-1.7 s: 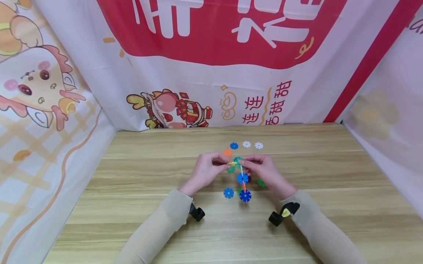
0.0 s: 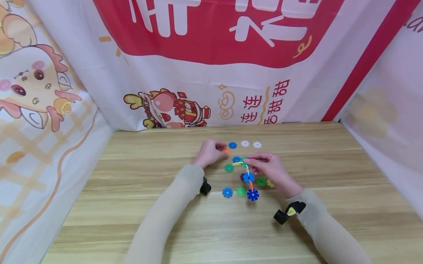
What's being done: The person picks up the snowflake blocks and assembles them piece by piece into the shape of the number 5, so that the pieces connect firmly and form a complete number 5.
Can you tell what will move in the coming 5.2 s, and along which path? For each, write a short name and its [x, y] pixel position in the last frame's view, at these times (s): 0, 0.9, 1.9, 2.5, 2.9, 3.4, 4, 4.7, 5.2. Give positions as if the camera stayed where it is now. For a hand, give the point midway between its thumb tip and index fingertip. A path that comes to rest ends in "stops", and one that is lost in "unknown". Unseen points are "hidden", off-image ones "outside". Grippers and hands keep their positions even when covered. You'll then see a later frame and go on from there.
orange snowflake block: [227, 151] [226, 155] [227, 163] stops
left hand: [225, 150] [223, 155] [222, 162] stops

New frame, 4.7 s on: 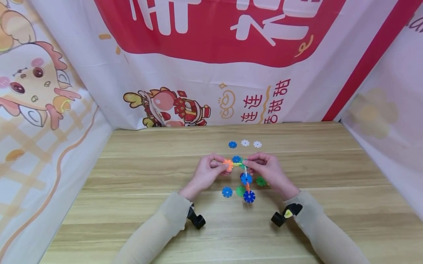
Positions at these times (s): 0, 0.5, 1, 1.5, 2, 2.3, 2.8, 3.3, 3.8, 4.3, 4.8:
yellow snowflake block: [237, 164] [237, 165] [238, 166] [237, 166] [238, 166] [238, 166] [238, 167] [244, 162] stops
orange snowflake block: [228, 165] [229, 166] [230, 166] [230, 166] [230, 167] [230, 166] [231, 168] [236, 162] stops

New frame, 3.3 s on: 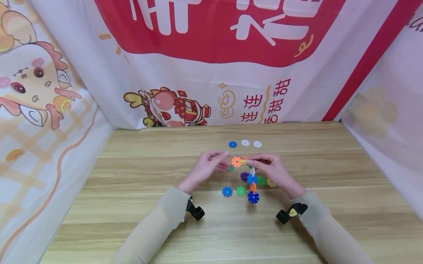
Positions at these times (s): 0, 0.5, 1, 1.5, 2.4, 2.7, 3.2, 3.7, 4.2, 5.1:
yellow snowflake block: [244, 161] [245, 160] [245, 161] [245, 160] [245, 165] [244, 166] [243, 167] [244, 168] stops
orange snowflake block: [237, 161] [237, 160] [238, 161] [238, 160] [238, 165] [237, 167] [236, 168] [236, 167] [238, 169] [237, 171]
left hand: [226, 155] [227, 165] [226, 166] [225, 165] [223, 167] [223, 168] [224, 168] [225, 169] stops
right hand: [244, 160] [245, 159] [246, 159] [246, 160] [245, 163] [244, 164] [243, 165] [236, 164] [234, 168] [234, 171]

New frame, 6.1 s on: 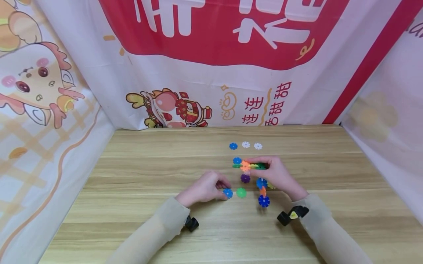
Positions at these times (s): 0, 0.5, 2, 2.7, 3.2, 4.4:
dark green snowflake block: [237, 166] [237, 167] [236, 169] [234, 170] [234, 172] [235, 174]
blue snowflake block: [227, 193] [227, 193] [227, 171] [226, 171] [227, 172] [227, 177]
left hand: [227, 193] [226, 193] [222, 168] [222, 168] [223, 168] [232, 183]

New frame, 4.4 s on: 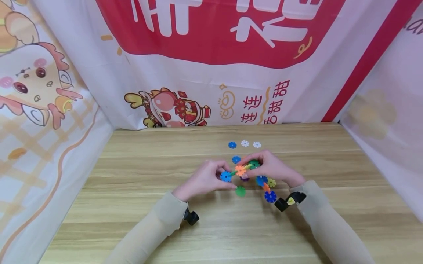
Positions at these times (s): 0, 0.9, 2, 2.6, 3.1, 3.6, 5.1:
multicolored snowflake block assembly: [262, 180] [254, 159] [239, 138] [230, 129] [231, 130] [233, 130] [236, 138]
yellow snowflake block: [247, 166] [239, 154] [222, 141] [214, 134] [215, 135] [216, 136] [220, 142]
orange snowflake block: [240, 170] [234, 159] [221, 147] [214, 140] [214, 141] [216, 142] [220, 149]
dark green snowflake block: [233, 173] [229, 164] [219, 155] [213, 148] [214, 149] [215, 149] [219, 156]
blue snowflake block: [226, 176] [224, 170] [218, 162] [212, 156] [213, 156] [214, 157] [219, 163]
purple snowflake block: [245, 177] [245, 177] [245, 177] [244, 176] [244, 175] [244, 174] [228, 162]
left hand: [231, 181] [227, 172] [220, 163] [214, 155] [215, 156] [216, 157] [220, 164]
right hand: [237, 169] [249, 156] [244, 138] [239, 178] [240, 176] [240, 174] [227, 162]

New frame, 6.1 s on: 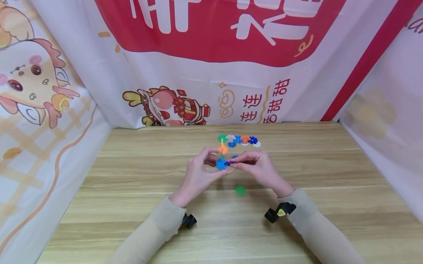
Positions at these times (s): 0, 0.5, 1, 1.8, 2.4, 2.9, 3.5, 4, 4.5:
light green snowflake block: [240, 190] [240, 190] [240, 190] [240, 191] [240, 188] [239, 164] stops
right hand: [230, 163] [231, 164] [231, 164] [235, 191] [235, 186] [237, 160] stops

